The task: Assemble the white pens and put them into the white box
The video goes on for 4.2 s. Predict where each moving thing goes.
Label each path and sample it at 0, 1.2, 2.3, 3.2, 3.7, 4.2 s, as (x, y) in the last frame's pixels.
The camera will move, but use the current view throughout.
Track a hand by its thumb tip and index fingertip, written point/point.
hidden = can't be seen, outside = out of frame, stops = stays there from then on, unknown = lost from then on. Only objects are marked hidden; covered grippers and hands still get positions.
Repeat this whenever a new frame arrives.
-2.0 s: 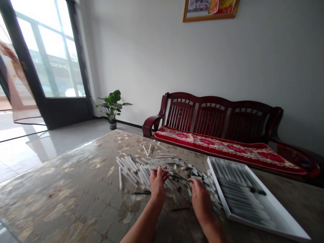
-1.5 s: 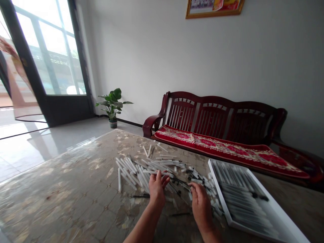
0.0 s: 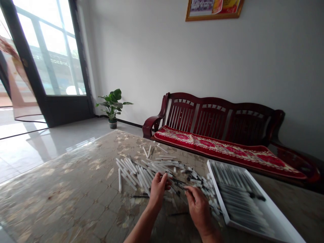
white pen: (163, 175) (169, 180) (172, 181) (174, 182) stops
left hand: (169, 172)/(167, 177) (170, 173)/(167, 177) (176, 178)/(173, 179) (179, 181)/(177, 182) stops
right hand: (187, 191)/(184, 188) (184, 190)/(179, 190) (186, 188)/(184, 186) (190, 187)/(186, 179) (188, 187)/(186, 184) (188, 186)/(186, 192)

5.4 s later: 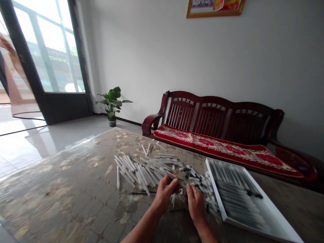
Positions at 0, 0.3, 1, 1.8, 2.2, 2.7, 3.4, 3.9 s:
white pen: (177, 180) (177, 179) (184, 180) (225, 187) (246, 189) (239, 188) hidden hidden
white pen: hidden hidden hidden hidden hidden hidden (169, 161) (171, 171)
left hand: (179, 180)/(176, 180) (179, 180)/(176, 180) (175, 176)/(175, 176) (181, 181)/(181, 184) (177, 178)/(176, 179) (173, 176)/(174, 177) (161, 169)/(163, 171) (167, 170)/(170, 171)
right hand: (188, 184)/(185, 195) (188, 184)/(186, 196) (190, 185)/(187, 184) (217, 185)/(214, 183) (256, 188)/(255, 191) unknown

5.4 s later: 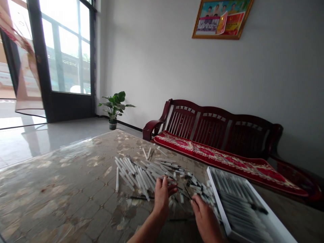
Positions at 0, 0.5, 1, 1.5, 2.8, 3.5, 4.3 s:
white pen: (167, 182) (171, 183) (172, 184) (173, 187) (177, 183) (173, 185) (180, 191)
black pen refill: (188, 192) (184, 196) (185, 197) (187, 197) (199, 191) (193, 194) hidden
left hand: (168, 174)/(167, 179) (172, 176)/(170, 182) (176, 179)/(174, 184) (176, 179)/(174, 184) (176, 185)/(181, 182) (175, 189)/(183, 185) (183, 190)/(184, 190)
right hand: (193, 200)/(188, 202) (193, 206)/(187, 201) (195, 206)/(189, 202) (197, 205)/(191, 201) (210, 202)/(205, 195) (207, 204)/(201, 199) (204, 198)/(203, 188)

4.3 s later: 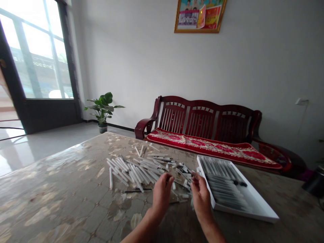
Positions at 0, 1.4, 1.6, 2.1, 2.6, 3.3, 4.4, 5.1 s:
white pen: (171, 180) (162, 174) (168, 175) (171, 177) (172, 178) (173, 181) (175, 180) (171, 176)
left hand: (173, 178)/(175, 178) (165, 169)/(164, 173) (168, 170)/(166, 174) (171, 172)/(169, 175) (173, 174)/(171, 176) (175, 175)/(172, 178) (176, 176)/(172, 178) (168, 176)/(171, 174)
right hand: (192, 182)/(191, 174) (181, 174)/(180, 175) (183, 177)/(182, 175) (181, 178)/(180, 176) (183, 178)/(181, 180) (184, 180)/(183, 183) (182, 178)/(180, 188) (182, 177)/(179, 187)

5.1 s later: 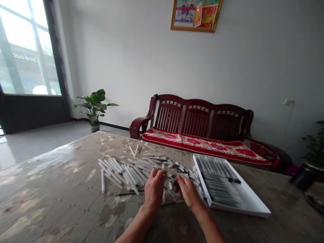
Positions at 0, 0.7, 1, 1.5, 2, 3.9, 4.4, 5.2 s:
white pen: (168, 177) (162, 175) (164, 174) (170, 176) (171, 178) (215, 173) hidden hidden
white pen: hidden hidden hidden hidden hidden hidden (157, 158) (160, 169)
left hand: (165, 176)/(167, 174) (164, 170)/(163, 174) (164, 169)/(161, 174) (165, 170)/(163, 173) (167, 172)/(165, 175) (151, 168)/(152, 167) (150, 169)/(150, 168) (156, 173)/(159, 167)
right hand: (178, 177)/(176, 187) (204, 188)/(198, 190) (193, 180)/(191, 179) (184, 182)/(179, 177) (181, 182)/(176, 179) unknown

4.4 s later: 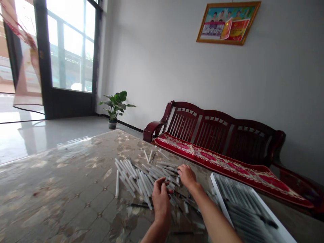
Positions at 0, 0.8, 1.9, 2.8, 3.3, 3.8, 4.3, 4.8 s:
white pen: (171, 169) (177, 183) (174, 186) (169, 184) (171, 186) (180, 188) (183, 192) (185, 193)
left hand: (165, 181)/(165, 179) (172, 188)/(175, 180) (175, 181)/(174, 184) (174, 184)/(173, 184) (178, 184)/(176, 185) (183, 187)/(180, 186) (187, 189)/(182, 188) (189, 191)/(184, 191)
right hand: (180, 172)/(177, 171) (184, 187)/(179, 184) (204, 205)/(198, 204) (196, 195)/(191, 192) (193, 189)/(192, 189) (193, 190)/(191, 188) (193, 190)/(190, 193) (196, 191)/(192, 200)

